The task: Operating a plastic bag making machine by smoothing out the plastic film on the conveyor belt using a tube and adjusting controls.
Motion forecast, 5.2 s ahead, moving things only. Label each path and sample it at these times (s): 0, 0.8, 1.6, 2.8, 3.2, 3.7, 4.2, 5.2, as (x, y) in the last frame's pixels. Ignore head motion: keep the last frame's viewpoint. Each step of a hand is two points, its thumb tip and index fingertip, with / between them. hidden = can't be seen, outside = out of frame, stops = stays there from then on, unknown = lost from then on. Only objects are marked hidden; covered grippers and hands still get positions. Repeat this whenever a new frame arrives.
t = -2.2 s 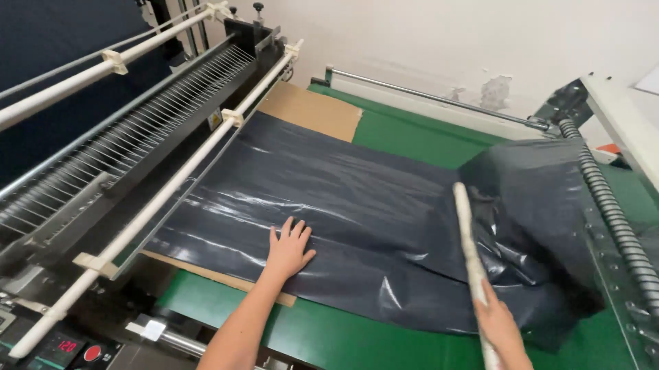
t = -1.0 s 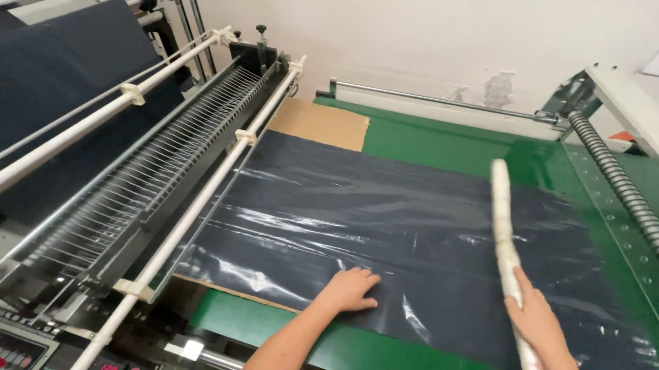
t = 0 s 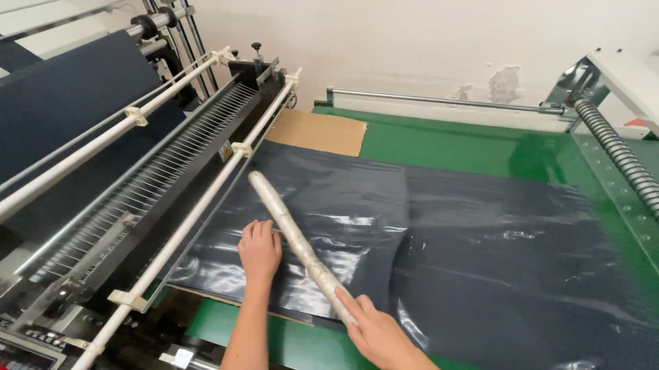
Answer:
white wrapped tube: (319, 273) (571, 317) (296, 272) (470, 249) (283, 281) (518, 318) (573, 331) (395, 268)
black plastic bag sheet: (299, 226) (388, 250) (447, 253) hidden hidden hidden hidden hidden
black plastic bag sheet: hidden hidden (297, 217) (401, 248) (423, 257) hidden hidden hidden
black plastic bag sheet: hidden hidden hidden hidden (262, 207) (367, 239) (390, 247) (550, 282)
left hand: (272, 232)/(271, 226) (336, 280)/(329, 255) (257, 234)/(245, 218) (312, 245)/(305, 228) (263, 228)/(257, 216) (310, 252)/(300, 234) (325, 267)/(318, 246) (285, 239)/(273, 224)
right hand: (350, 323)/(340, 289) (572, 342)/(579, 314) (350, 340)/(334, 300) (480, 286)/(480, 252) (336, 334)/(317, 298) (517, 320)/(516, 314) (572, 326)/(581, 306) (402, 287)/(396, 257)

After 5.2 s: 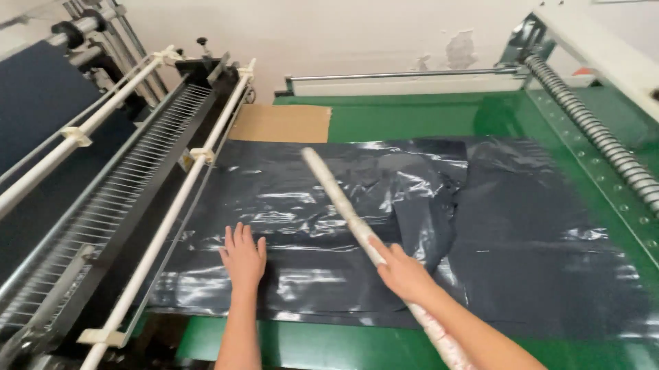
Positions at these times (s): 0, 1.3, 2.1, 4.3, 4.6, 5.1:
white wrapped tube: (376, 250) (324, 254) (546, 276) (441, 169) (337, 239) (418, 260)
black plastic bag sheet: (314, 221) (389, 229) hidden hidden hidden hidden
black plastic bag sheet: hidden (203, 219) (355, 225) hidden hidden hidden
black plastic bag sheet: hidden hidden hidden (338, 217) (375, 226) hidden
left hand: (262, 240)/(247, 228) (238, 236)/(230, 224) (301, 252)/(290, 234) (333, 256)/(324, 239) (288, 239)/(283, 220) (292, 235)/(280, 220)
right hand: (385, 266)/(376, 238) (360, 296)/(342, 264) (544, 272)/(545, 250) (415, 236)/(405, 204) (371, 285)/(358, 251) (425, 277)/(419, 247)

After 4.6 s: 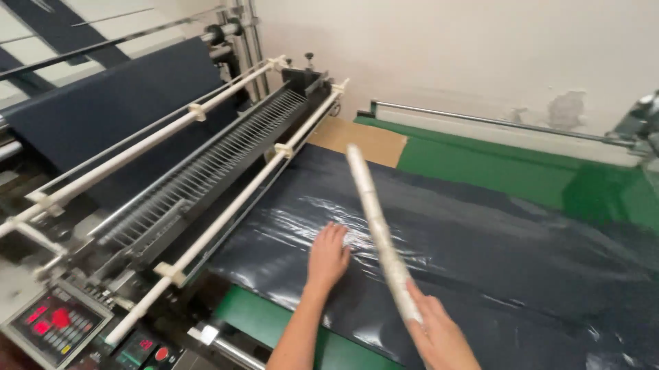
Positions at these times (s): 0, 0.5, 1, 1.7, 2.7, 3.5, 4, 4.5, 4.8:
white wrapped tube: (391, 262) (471, 313) (605, 369) (487, 284) outside (357, 281) (559, 337) outside (498, 296)
black plastic bag sheet: hidden (383, 243) (422, 260) (450, 265) hidden hidden hidden hidden hidden
black plastic bag sheet: hidden hidden hidden hidden (434, 265) (474, 271) hidden hidden hidden
black plastic bag sheet: hidden hidden hidden hidden hidden (315, 201) (426, 256) (438, 265) (450, 260)
left hand: (344, 246)/(345, 228) (347, 245)/(340, 227) (424, 345)/(433, 309) (420, 288)/(409, 288) (370, 275)/(365, 253) (323, 227)/(319, 212) (347, 246)/(338, 228) (376, 272)/(368, 249) (360, 245)/(359, 227)
right hand: (414, 320)/(409, 280) (474, 333)/(475, 299) outside (495, 335)/(495, 292) outside (389, 347)/(380, 309) outside/(571, 346) outside (506, 342)/(509, 304)

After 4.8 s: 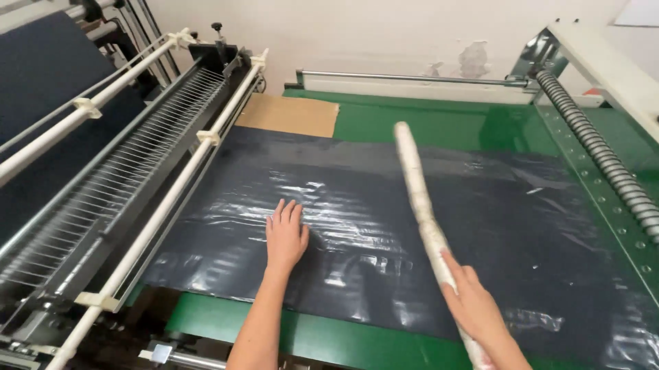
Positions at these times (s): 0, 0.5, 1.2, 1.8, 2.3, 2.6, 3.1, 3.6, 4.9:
white wrapped tube: (436, 247) (290, 272) (429, 264) (463, 270) (373, 280) (325, 283) (444, 295) (537, 305) (378, 306)
black plastic bag sheet: (386, 226) (589, 288) (589, 288) (589, 288) (589, 288) (589, 288) (589, 288) hidden hidden
black plastic bag sheet: hidden hidden hidden hidden hidden (192, 217) (331, 226) (364, 240) (386, 249)
left hand: (304, 227)/(300, 209) (244, 220)/(243, 205) (308, 228)/(307, 221) (318, 229)/(316, 229) (315, 230)/(313, 220) (289, 221)/(278, 206) (323, 244)/(316, 226) (363, 299)/(360, 277) (287, 229)/(285, 214)
right hand: (447, 286)/(446, 251) (321, 313)/(306, 281) (436, 298)/(437, 265) (466, 302)/(471, 270) (386, 312)/(381, 275) (336, 309)/(328, 272) (433, 282)/(433, 258) (539, 330)/(541, 298) (388, 335)/(375, 295)

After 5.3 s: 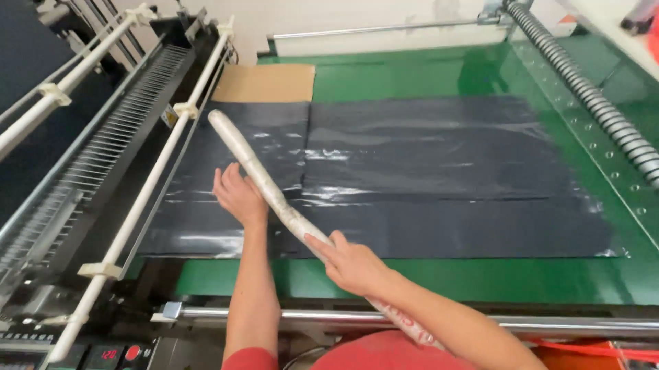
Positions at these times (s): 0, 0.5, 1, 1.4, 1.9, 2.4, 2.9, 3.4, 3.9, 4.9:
white wrapped tube: (311, 236) (477, 231) (546, 243) (541, 215) (348, 227) (540, 234) (473, 210) (323, 234) (501, 225) (347, 220)
black plastic bag sheet: (237, 175) (348, 172) (367, 174) (379, 177) (525, 172) hidden hidden hidden hidden hidden
black plastic bag sheet: hidden hidden hidden hidden (334, 161) (366, 181) (386, 176) (425, 175) (425, 175) hidden
black plastic bag sheet: hidden hidden hidden hidden hidden hidden hidden (248, 169) (363, 166) (402, 171)
left hand: (242, 183)/(235, 167) (298, 202)/(288, 187) (317, 215)/(307, 198) (319, 217)/(309, 199) (273, 186)/(262, 174) (319, 213)/(307, 195) (328, 198)/(321, 177) (304, 175)/(293, 156) (330, 207)/(319, 187) (272, 179)/(260, 161)
right hand: (329, 264)/(307, 239) (461, 214)/(460, 193) (539, 218)/(542, 200) (531, 205)/(538, 180) (368, 251)/(349, 227) (523, 207)/(530, 191) (461, 204)/(462, 185) (348, 261)/(328, 233) (494, 216)/(495, 192) (364, 246)/(343, 216)

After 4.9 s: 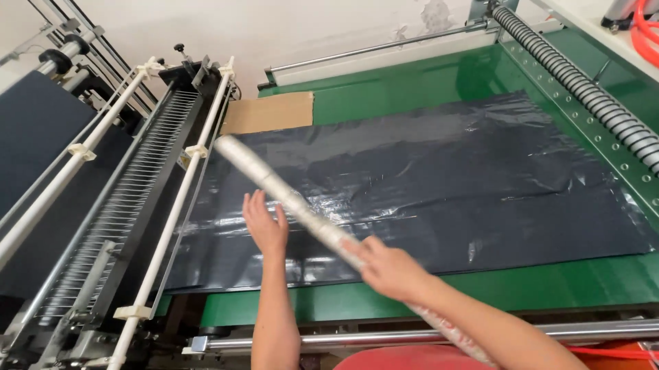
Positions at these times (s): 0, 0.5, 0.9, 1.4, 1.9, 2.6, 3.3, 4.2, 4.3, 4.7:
white wrapped tube: (348, 248) (418, 245) (562, 245) (463, 228) (332, 259) (554, 234) (490, 221) (575, 241) (520, 236) (601, 252)
black plastic bag sheet: hidden (350, 194) (386, 201) (390, 201) (449, 197) hidden hidden hidden hidden hidden
black plastic bag sheet: hidden hidden hidden hidden (256, 199) (370, 192) (375, 197) hidden hidden hidden
left hand: (278, 211)/(264, 196) (301, 217)/(287, 203) (342, 237)/(329, 216) (330, 223)/(317, 201) (260, 211)/(245, 199) (381, 263)/(381, 228) (359, 227)/(353, 222) (348, 237)/(330, 212) (348, 240)/(330, 215) (351, 242)/(332, 216)
right hand: (367, 272)/(345, 245) (418, 246)/(411, 224) (554, 234)/(557, 213) (460, 234)/(454, 204) (349, 281)/(329, 256) (554, 255)/(559, 226) (494, 242)/(493, 210) (562, 230)/(570, 207) (517, 250)/(514, 220) (579, 244)/(589, 227)

